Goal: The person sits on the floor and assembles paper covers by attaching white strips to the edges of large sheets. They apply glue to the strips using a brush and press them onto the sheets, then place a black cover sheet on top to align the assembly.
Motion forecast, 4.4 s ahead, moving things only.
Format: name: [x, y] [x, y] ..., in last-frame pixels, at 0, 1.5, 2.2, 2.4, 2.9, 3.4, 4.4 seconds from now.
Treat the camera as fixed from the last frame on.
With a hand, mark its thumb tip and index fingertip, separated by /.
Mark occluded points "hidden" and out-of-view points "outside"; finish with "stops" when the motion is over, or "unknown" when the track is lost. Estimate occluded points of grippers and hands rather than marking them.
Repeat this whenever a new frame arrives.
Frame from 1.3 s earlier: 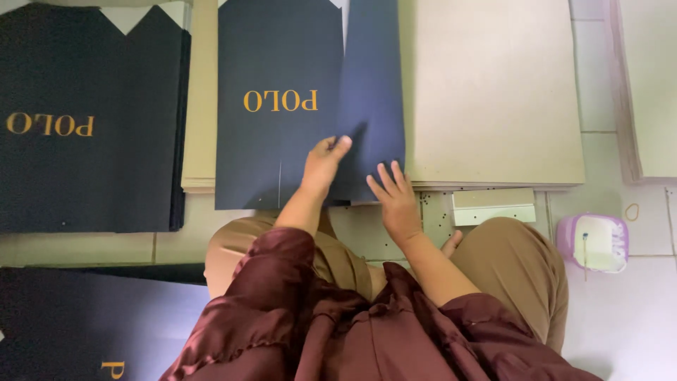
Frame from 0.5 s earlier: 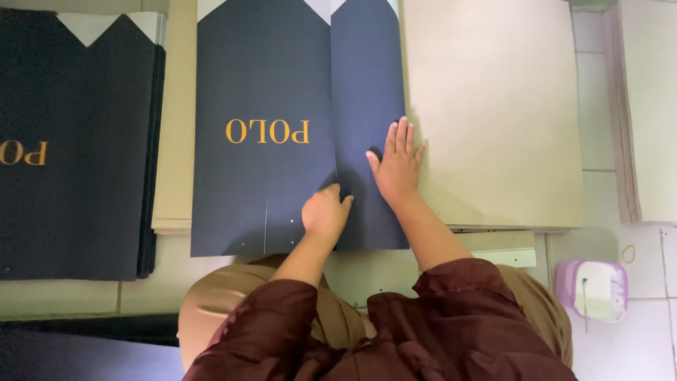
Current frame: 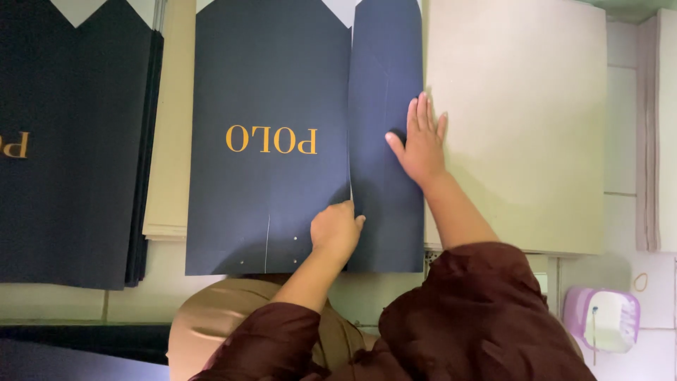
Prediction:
navy POLO paper bag: [307, 129] [306, 127] [307, 136] [308, 143] [323, 142] [319, 140] [135, 256]
left hand: [360, 220]/[349, 218] [356, 216]/[344, 216] [360, 218]/[347, 208] [363, 226]/[341, 180] [364, 227]/[353, 191] [221, 205]/[188, 219] outside
right hand: [388, 136]/[414, 103] [396, 100]/[414, 71] [430, 246]/[431, 233] [426, 217]/[430, 220] [420, 273]/[420, 272] [409, 272]/[416, 257] [339, 328]/[331, 301]

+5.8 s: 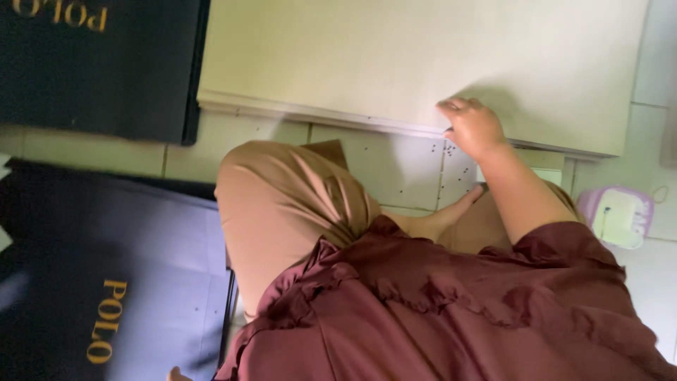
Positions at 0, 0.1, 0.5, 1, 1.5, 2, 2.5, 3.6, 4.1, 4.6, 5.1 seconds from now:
large cream paper sheet: [418, 48] [418, 48] [439, 44] outside [461, 19] [428, 49] [435, 65] [452, 56] [449, 58] [443, 56] [449, 52]
left hand: [183, 359]/[161, 345] [176, 334]/[142, 326] [210, 262]/[182, 240] [200, 38]/[222, 42] [257, 66]/[263, 64] [210, 100]/[211, 89] [365, 120]/[368, 127] [456, 142]/[448, 143] [451, 162]/[449, 144] [478, 151]/[477, 146] [489, 140]/[482, 140]
right hand: [451, 136]/[441, 107] [450, 135]/[441, 112] [452, 126]/[449, 124] [521, 72]/[525, 88] [503, 126]/[504, 131] [552, 159]/[550, 156] [476, 160]/[479, 143] [472, 134]/[477, 137] [509, 161]/[517, 146] [501, 144]/[504, 142] [507, 139]/[513, 135]

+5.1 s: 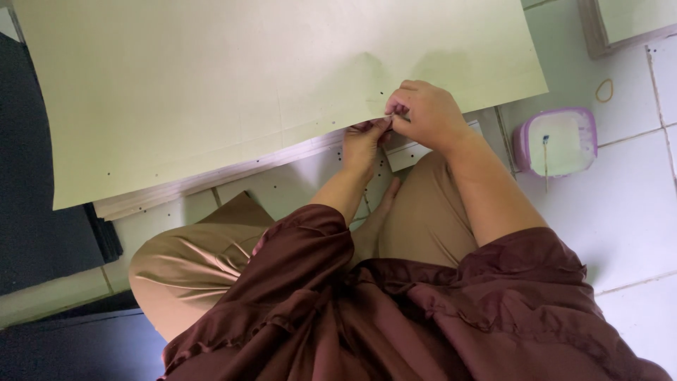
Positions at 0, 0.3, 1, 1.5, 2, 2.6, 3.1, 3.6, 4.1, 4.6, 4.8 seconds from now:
large cream paper sheet: [280, 61] [275, 63] [274, 74] stops
white punched cardboard strip: hidden hidden [405, 134] [377, 141] [344, 150] [289, 220] [288, 257] [270, 263] [242, 262] [319, 262] [309, 252]
white punched cardboard strip: hidden hidden hidden hidden [348, 148] [299, 211] [301, 243] [306, 237] [332, 169] [356, 76] [356, 76]
left hand: [388, 120]/[383, 120] [389, 124]/[384, 124] [382, 160]/[385, 144] [378, 137]/[378, 139] [305, 151]/[313, 140] [291, 249]/[292, 217] [295, 292]/[287, 254] [275, 286]/[282, 255] [234, 274]/[253, 241] [307, 313]/[315, 299] [294, 290]/[306, 279]
right hand: [393, 120]/[398, 114] [393, 118]/[399, 114] [413, 103]/[417, 101] [418, 97]/[420, 94] [375, 150]/[372, 144] [309, 235]/[314, 234] [297, 305]/[308, 276] [309, 295]/[304, 273] [328, 198]/[338, 178] [411, 122]/[423, 105] [562, 137]/[568, 127]

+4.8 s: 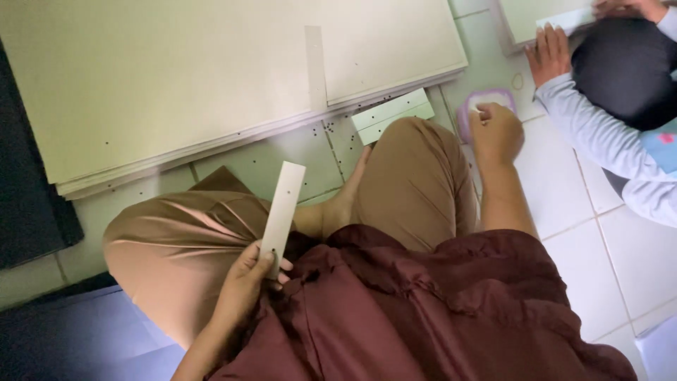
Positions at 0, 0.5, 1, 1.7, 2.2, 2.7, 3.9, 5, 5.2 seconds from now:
white punched cardboard strip: [281, 220] [276, 138] [272, 147] [289, 146] stops
thin blue-tipped glue brush: [478, 137] [486, 136] [507, 160] [522, 160] [435, 133] [313, 161] [305, 174] [303, 175] [309, 157]
left hand: [268, 255]/[279, 246] [273, 182]/[273, 168] [266, 184]/[269, 173] [275, 182]/[278, 172] [279, 184]/[279, 162] [275, 185]/[275, 166] [275, 184]/[279, 173] stops
right hand: [475, 115]/[479, 108] [492, 150]/[492, 145] [522, 177]/[521, 175] [539, 182]/[533, 179] [455, 162]/[451, 150] [340, 173]/[333, 167] [332, 183]/[325, 178] [332, 183]/[325, 178] [338, 171]/[330, 164]

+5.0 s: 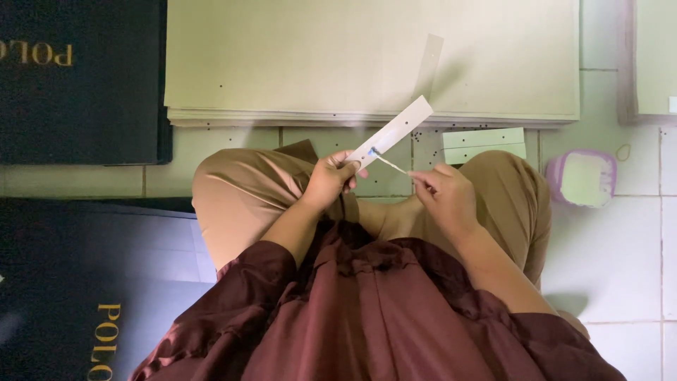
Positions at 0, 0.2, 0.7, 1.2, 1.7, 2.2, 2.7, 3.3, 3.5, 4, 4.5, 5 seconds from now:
thin blue-tipped glue brush: [392, 165] [406, 150] [395, 169] [401, 162] [408, 156] [410, 147] [416, 144] [418, 149] [400, 163] [413, 143] [384, 168] [389, 165]
right hand: [417, 182]/[412, 175] [428, 172]/[423, 164] [421, 181]/[415, 178] [428, 177]/[422, 172] [430, 177]/[428, 171] [429, 171]/[427, 161] [433, 170]/[431, 161] [437, 173]/[432, 164] [423, 182]/[417, 174] [431, 168]/[428, 160] [407, 185]/[401, 178] [414, 182]/[407, 176]

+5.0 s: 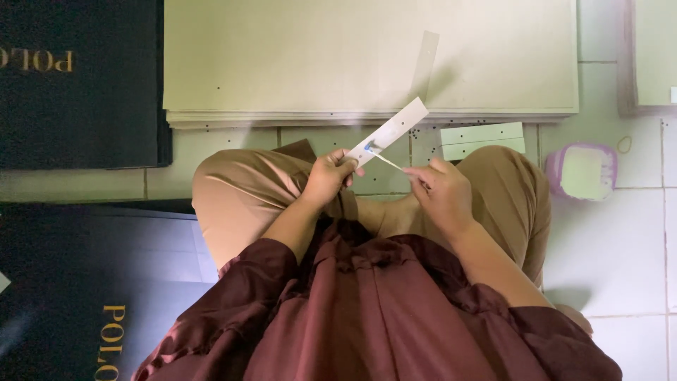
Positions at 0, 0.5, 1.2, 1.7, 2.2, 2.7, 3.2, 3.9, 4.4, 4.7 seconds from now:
white punched cardboard strip: [386, 133] [386, 132] [385, 129] [363, 89] [373, 83] stops
white punched cardboard strip: [424, 69] [424, 69] [424, 69] [424, 69] [424, 69] [429, 81] [433, 109] [404, 118] [395, 125] [396, 128]
thin blue-tipped glue brush: [387, 161] [399, 160] [419, 148] [603, 189] [586, 210] [589, 207] [583, 208] [596, 195] stops
left hand: [354, 163]/[360, 162] [354, 164]/[359, 161] [351, 161]/[355, 154] [335, 110]/[329, 118] [403, 130]/[405, 138] [410, 121]/[417, 128] [390, 129]/[387, 134] [369, 154]/[367, 147] [359, 159]/[359, 150] [360, 161]/[358, 154]
right hand: [412, 177]/[405, 172] [425, 174]/[417, 169] [437, 173]/[438, 166] [605, 218]/[605, 212] [597, 232]/[593, 227] [601, 231]/[597, 229] [588, 233]/[583, 226] [606, 217]/[606, 214] [614, 210]/[612, 206] [614, 217]/[610, 216]

